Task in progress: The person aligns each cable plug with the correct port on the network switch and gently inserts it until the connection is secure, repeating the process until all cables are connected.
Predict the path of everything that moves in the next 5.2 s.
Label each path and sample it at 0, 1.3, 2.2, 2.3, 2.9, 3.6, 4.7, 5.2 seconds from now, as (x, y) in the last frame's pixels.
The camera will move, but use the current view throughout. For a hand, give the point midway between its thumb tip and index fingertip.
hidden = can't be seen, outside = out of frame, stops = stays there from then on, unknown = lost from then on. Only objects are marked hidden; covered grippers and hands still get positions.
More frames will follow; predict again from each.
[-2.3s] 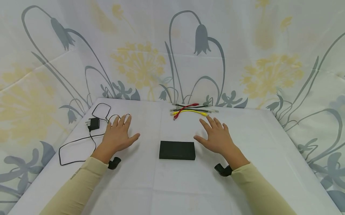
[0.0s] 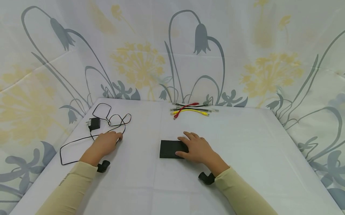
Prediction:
left hand: (121, 140) (126, 144) (149, 139) (150, 140) (153, 141) (155, 142) (157, 144) (156, 147)

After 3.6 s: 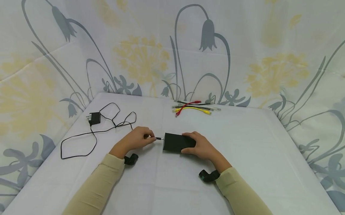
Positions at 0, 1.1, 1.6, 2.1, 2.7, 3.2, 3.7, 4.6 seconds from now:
left hand: (157, 140) (159, 142) (158, 145) (158, 146) (159, 145) stops

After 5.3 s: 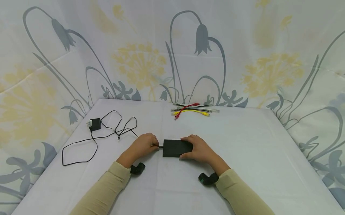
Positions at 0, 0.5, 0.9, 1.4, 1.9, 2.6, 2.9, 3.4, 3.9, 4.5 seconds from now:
black network switch: (179, 149) (178, 148) (178, 147) (177, 146) (175, 147) (172, 146) (169, 144) (164, 140) (158, 137) (153, 134)
left hand: (161, 148) (166, 146) (169, 148) (167, 145) (164, 144) (164, 140) (168, 143) (172, 145) (168, 141) (160, 140)
right hand: (181, 148) (180, 147) (180, 146) (181, 145) (180, 145) (177, 145) (173, 145) (166, 144) (162, 139) (158, 135)

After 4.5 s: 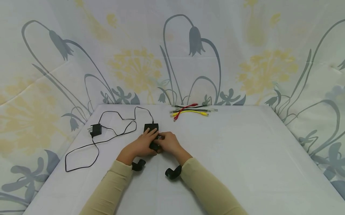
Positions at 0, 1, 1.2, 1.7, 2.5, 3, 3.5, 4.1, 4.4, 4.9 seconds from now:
red ethernet cable: (184, 108) (184, 108) (184, 108) (184, 108) (184, 108) (183, 109) (186, 110) (189, 109) (191, 112) (196, 117)
right hand: (157, 137) (157, 132) (160, 131) (172, 123) (177, 119) (178, 122) (179, 116) (181, 115) (182, 116) (184, 119)

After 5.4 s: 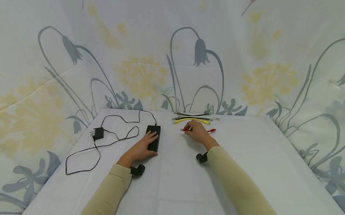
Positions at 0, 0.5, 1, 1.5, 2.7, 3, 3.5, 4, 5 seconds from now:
red ethernet cable: (198, 130) (196, 135) (194, 138) (193, 138) (185, 143) (183, 144) (181, 145) stops
right hand: (185, 131) (183, 137) (181, 140) (180, 141) (170, 145) (169, 146) (166, 147) stops

